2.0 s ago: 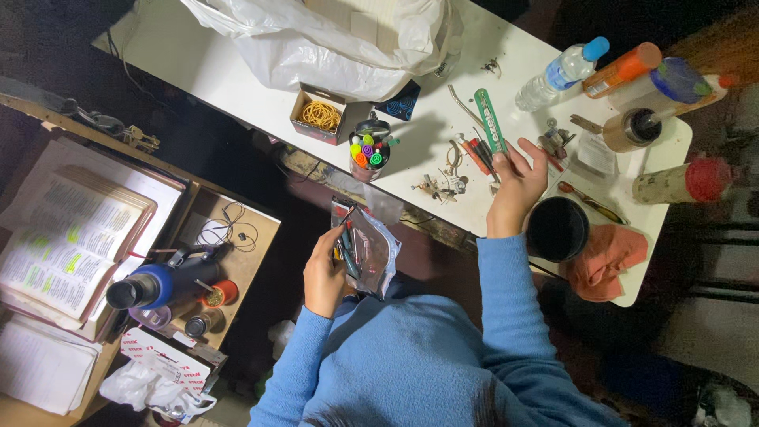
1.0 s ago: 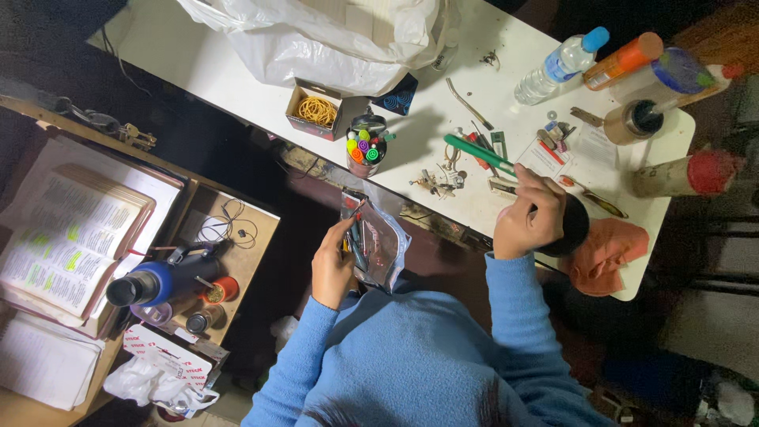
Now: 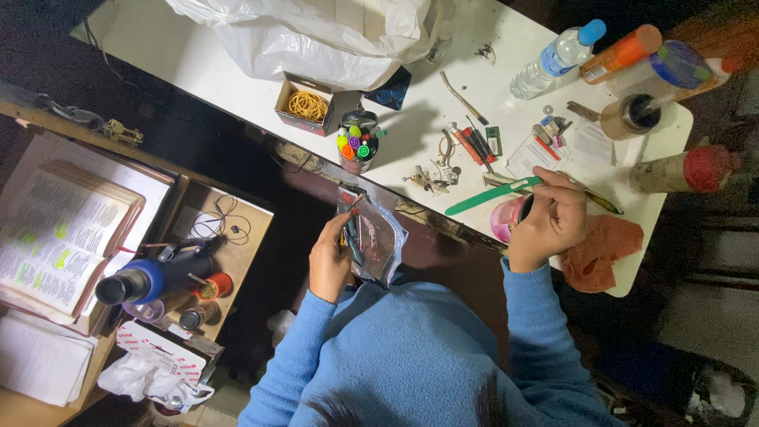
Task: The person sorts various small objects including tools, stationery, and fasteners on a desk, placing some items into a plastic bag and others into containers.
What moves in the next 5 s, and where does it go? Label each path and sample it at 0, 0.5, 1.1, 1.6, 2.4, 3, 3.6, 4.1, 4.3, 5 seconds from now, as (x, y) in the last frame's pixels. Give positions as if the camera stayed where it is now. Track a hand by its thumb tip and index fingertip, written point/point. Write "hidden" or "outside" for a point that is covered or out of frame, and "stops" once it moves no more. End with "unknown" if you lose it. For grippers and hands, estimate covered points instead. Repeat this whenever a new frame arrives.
clear plastic zip pouch: (375, 237) (370, 232) (374, 220) (373, 226) (399, 230) (408, 222) (412, 218) (415, 219) (417, 222) (397, 209)
green utility knife: (491, 196) (421, 234) (370, 262) (363, 236) (384, 238) (397, 231) (403, 226) (404, 231) (404, 232) hidden
left hand: (342, 251)/(352, 211) (346, 249)/(357, 209) (347, 253)/(360, 213) (352, 252)/(351, 209) (359, 276)/(362, 206) (375, 262)/(374, 203) (387, 261)/(381, 206) (387, 264)/(382, 210) (389, 263)/(387, 209) (389, 263)/(396, 212)
right hand: (548, 176)/(535, 193) (394, 228)/(390, 230) (367, 236)/(364, 230) (381, 236)/(412, 264) (569, 241)/(608, 212) (505, 142)/(509, 150) (474, 152)/(488, 156) (479, 147)/(493, 150) (471, 166)/(473, 159) (375, 237)/(388, 235)

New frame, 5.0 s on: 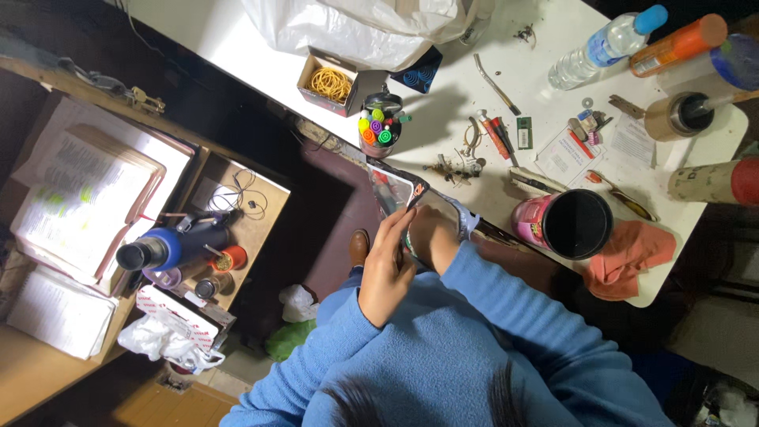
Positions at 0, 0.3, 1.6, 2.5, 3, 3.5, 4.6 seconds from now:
clear plastic zip pouch: (415, 204) (405, 207) (411, 228) (414, 225) (406, 218) (398, 217) (394, 214)
orange tube with white tip: (493, 135) (493, 135) (493, 135) (493, 135) (482, 127) (503, 111) (617, 165)
left hand: (403, 257)/(414, 207) (402, 258)/(415, 213) (379, 253)/(395, 205) (385, 254)/(396, 204) (380, 252)/(385, 201) (373, 251)/(375, 203) (366, 248)/(367, 200)
right hand: (390, 227)/(404, 226) (379, 221)/(389, 218) (605, 234)/(636, 240) (552, 223)/(566, 218) (486, 145)/(489, 137) (499, 110)/(504, 114) (578, 146)/(572, 158)

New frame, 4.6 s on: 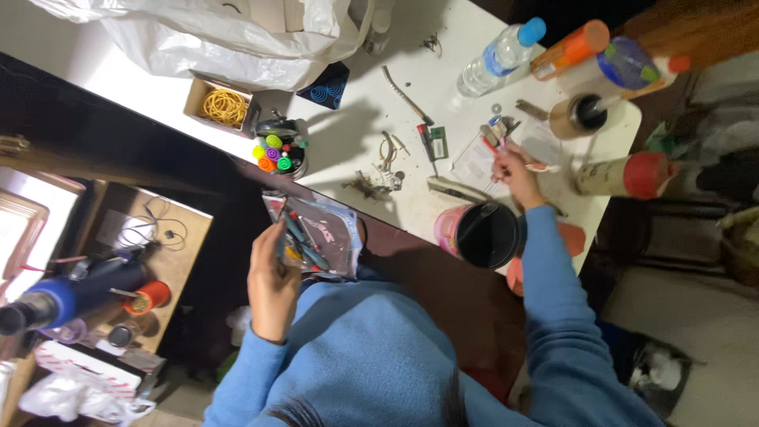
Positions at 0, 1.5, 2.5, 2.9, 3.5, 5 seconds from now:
clear plastic zip pouch: (318, 236) (323, 232) (322, 232) (321, 234) (322, 233) (300, 247)
orange tube with white tip: (533, 166) (524, 149) (518, 152) (516, 161) (513, 160) hidden
left hand: (292, 274)/(287, 224) (295, 271)/(289, 223) (294, 274)/(287, 225) (294, 273)/(287, 226) (295, 272)/(289, 224) (279, 286)/(271, 236)
right hand: (501, 147)/(497, 159) (491, 140)/(486, 140) (490, 152)/(486, 153) (484, 156)/(481, 161) (486, 158)/(483, 156) unknown

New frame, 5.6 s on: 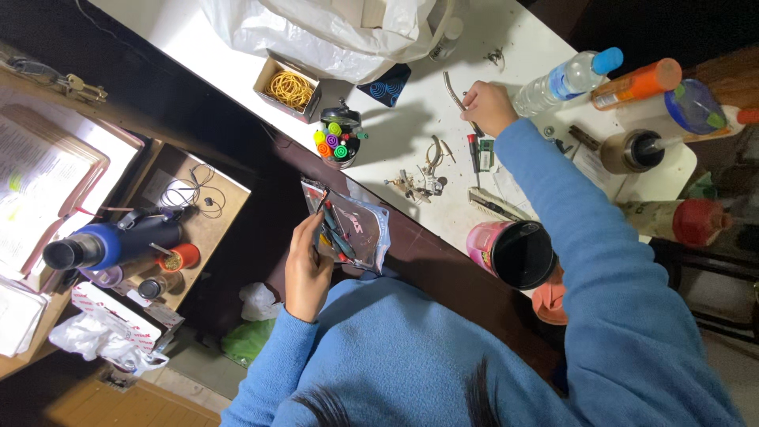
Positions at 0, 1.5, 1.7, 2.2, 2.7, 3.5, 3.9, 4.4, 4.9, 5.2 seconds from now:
metal mate straw: (460, 102) (542, 241) (561, 245) (611, 224) (555, 195) (527, 189) (524, 192) (525, 191) (525, 189) (507, 190)
left hand: (321, 260)/(323, 216) (307, 256)/(316, 212) (305, 257)/(312, 212) (311, 251)/(319, 205) (306, 253)/(311, 210) (306, 254)/(308, 212) (307, 255)/(308, 212) stops
right hand: (463, 116)/(468, 104) (529, 245)/(530, 255) (561, 244)/(557, 255) (628, 234)/(613, 241) (564, 203)/(565, 193) (539, 192)/(537, 185) (540, 190)/(535, 191) (541, 189)/(533, 194) (545, 188)/(535, 194) (529, 190)/(523, 195)

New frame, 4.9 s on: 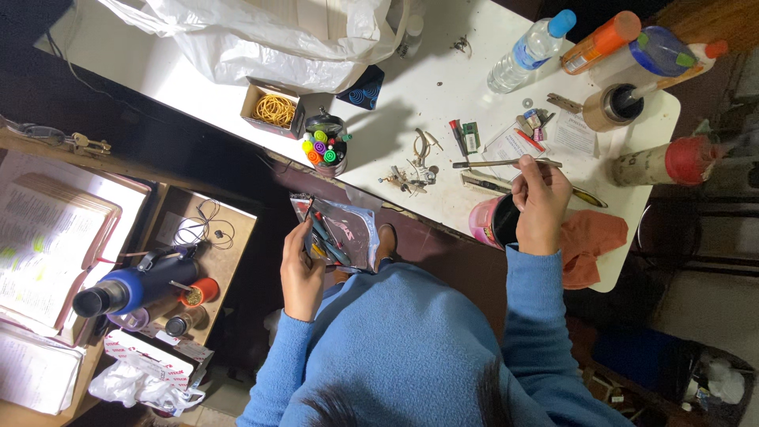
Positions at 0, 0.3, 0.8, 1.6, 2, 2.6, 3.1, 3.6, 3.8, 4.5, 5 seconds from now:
clear plastic zip pouch: (340, 234) (340, 234) (345, 236) (345, 236) (336, 222) (350, 212) (344, 211) (349, 217) (340, 223) (328, 234) (321, 236)
metal mate straw: (506, 163) (488, 166) (513, 245) (495, 250) (377, 212) (387, 208) (392, 212) (407, 206) (444, 192) (478, 169) (508, 169)
left hand: (315, 264)/(308, 222) (315, 262)/(309, 220) (323, 265)/(319, 222) (322, 271)/(321, 222) (343, 260)/(349, 221) (356, 244)/(360, 239) (351, 247)/(361, 241) (347, 248)/(353, 229) (342, 249)/(337, 229) (301, 258)/(311, 241) (299, 262)/(303, 227)
right hand: (525, 157)/(517, 165) (509, 162)/(505, 168) (509, 236)/(500, 243) (500, 247)/(492, 245) (380, 205)/(379, 210) (384, 205)/(381, 209) (395, 209)/(390, 211) (416, 198)/(413, 201) (451, 185)/(444, 189) (492, 165)/(487, 170) (526, 163)/(521, 175)

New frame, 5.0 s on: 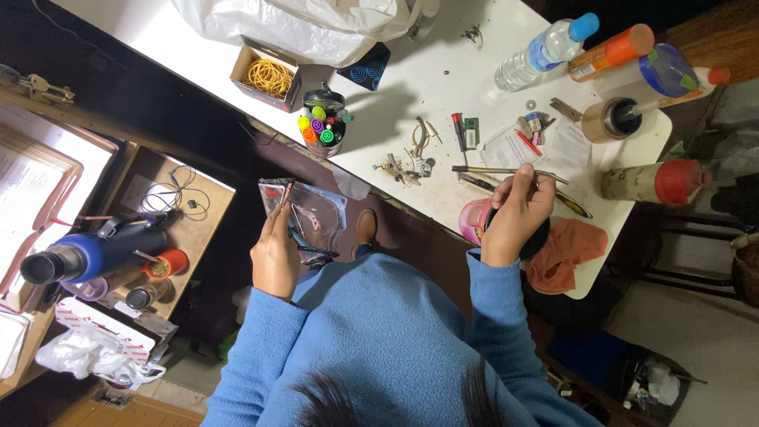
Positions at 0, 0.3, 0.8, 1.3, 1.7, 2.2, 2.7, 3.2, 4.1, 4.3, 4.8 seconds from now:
clear plastic zip pouch: (308, 218) (310, 216) (312, 219) (316, 228) (321, 221) (329, 220) (321, 224) (327, 219) stops
metal mate straw: (510, 171) (511, 168) outside hidden hidden hidden hidden hidden hidden hidden hidden
thin rubber band: (417, 135) (417, 135) (417, 135) (417, 135) (417, 135) (417, 135) (417, 135) (417, 135) (417, 135) (442, 143) (452, 124)
left hand: (283, 243)/(290, 207) (283, 243)/(285, 205) (284, 250)/(286, 206) (295, 257)/(293, 217) (298, 255)/(298, 214) (299, 257)/(302, 212) (302, 257)/(298, 216) (304, 252)/(303, 212) stops
right hand: (529, 168)/(522, 179) (526, 168)/(519, 174) outside outside (434, 138)/(438, 129) outside (417, 90)/(424, 90) (433, 135)/(435, 122) (437, 95)/(431, 90) (454, 142)/(451, 133) (458, 128)/(464, 116)

